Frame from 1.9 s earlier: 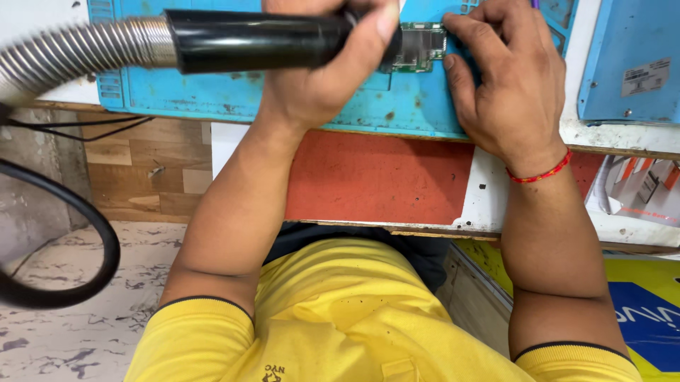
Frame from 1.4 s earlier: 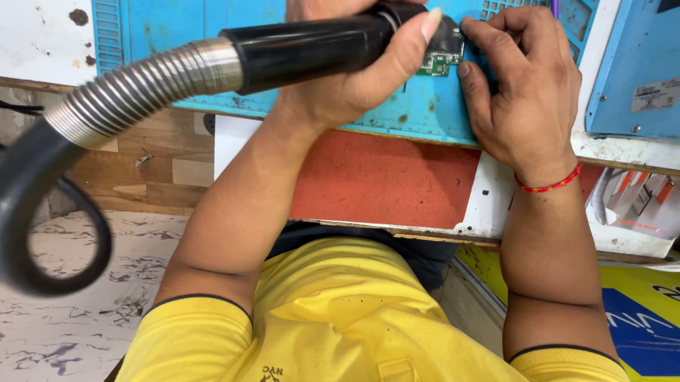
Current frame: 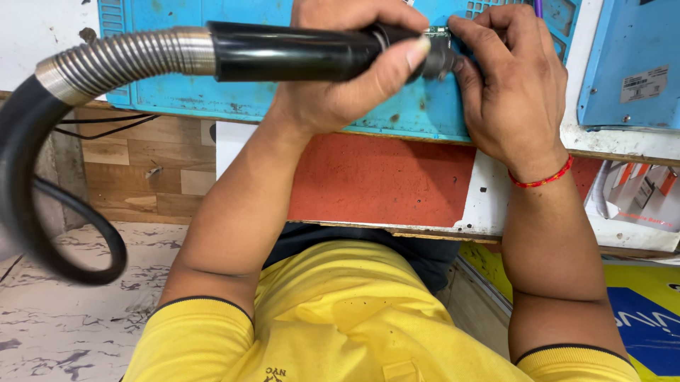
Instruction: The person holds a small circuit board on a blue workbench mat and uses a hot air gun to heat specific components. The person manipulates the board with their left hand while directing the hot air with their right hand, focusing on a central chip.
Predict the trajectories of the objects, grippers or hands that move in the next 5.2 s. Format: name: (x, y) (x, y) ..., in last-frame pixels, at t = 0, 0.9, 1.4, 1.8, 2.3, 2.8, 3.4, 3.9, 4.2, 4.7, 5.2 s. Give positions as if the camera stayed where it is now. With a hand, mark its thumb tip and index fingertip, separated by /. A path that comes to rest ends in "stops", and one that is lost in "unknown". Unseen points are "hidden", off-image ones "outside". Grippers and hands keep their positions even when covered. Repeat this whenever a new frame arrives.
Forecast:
black hot air gun with hose: (319, 54) (308, 46) (307, 45) (314, 40) (314, 53) (317, 44) (307, 47) (288, 47) (288, 37) (294, 53) (317, 52)
left hand: (419, 54)/(416, 29) (400, 38)/(395, 40) (403, 39)/(393, 61) (395, 31)/(401, 41) (404, 32)/(399, 42) (405, 32)/(395, 45) (404, 34)/(395, 45) (392, 47)/(395, 38) (387, 29)/(386, 34) (396, 37)/(389, 10) (408, 59)/(406, 34)

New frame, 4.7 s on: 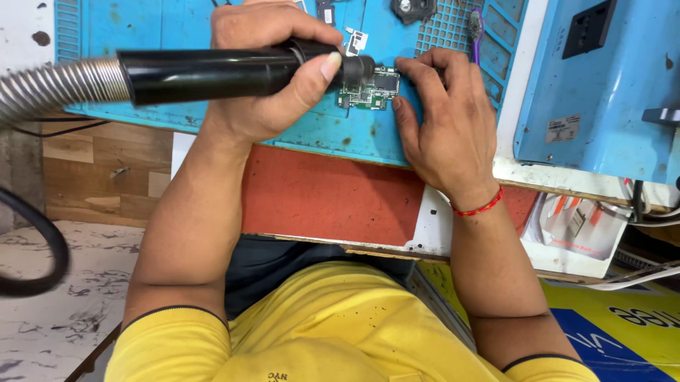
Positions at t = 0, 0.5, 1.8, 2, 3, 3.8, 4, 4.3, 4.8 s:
black hot air gun with hose: (242, 73) (267, 73) (254, 78) (255, 78) (264, 80) (258, 71) stops
left hand: (336, 66)/(332, 42) (350, 86)/(350, 64) (342, 79)/(346, 66) (340, 76)/(347, 69) (342, 76)/(344, 55) (343, 68)/(342, 53) (345, 63)/(345, 51) (346, 70)/(344, 58) (344, 71)/(344, 57)
right hand: (397, 100)/(401, 63) (396, 100)/(401, 66) (395, 110)/(396, 81) (398, 106)/(402, 79) (401, 100)/(400, 72) (399, 105)/(398, 73) (400, 105)/(400, 74) (404, 105)/(404, 71) (404, 104)/(407, 71)

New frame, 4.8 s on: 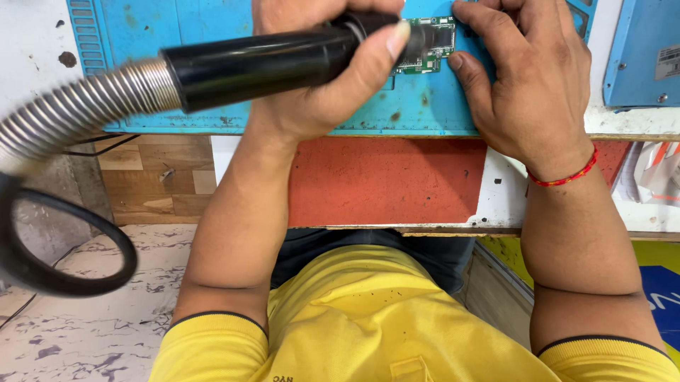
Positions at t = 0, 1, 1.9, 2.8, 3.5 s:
left hand: (395, 38)/(393, 18) (401, 42)/(397, 28) (401, 49)/(402, 28) (396, 38)/(395, 22) (401, 34)/(398, 35)

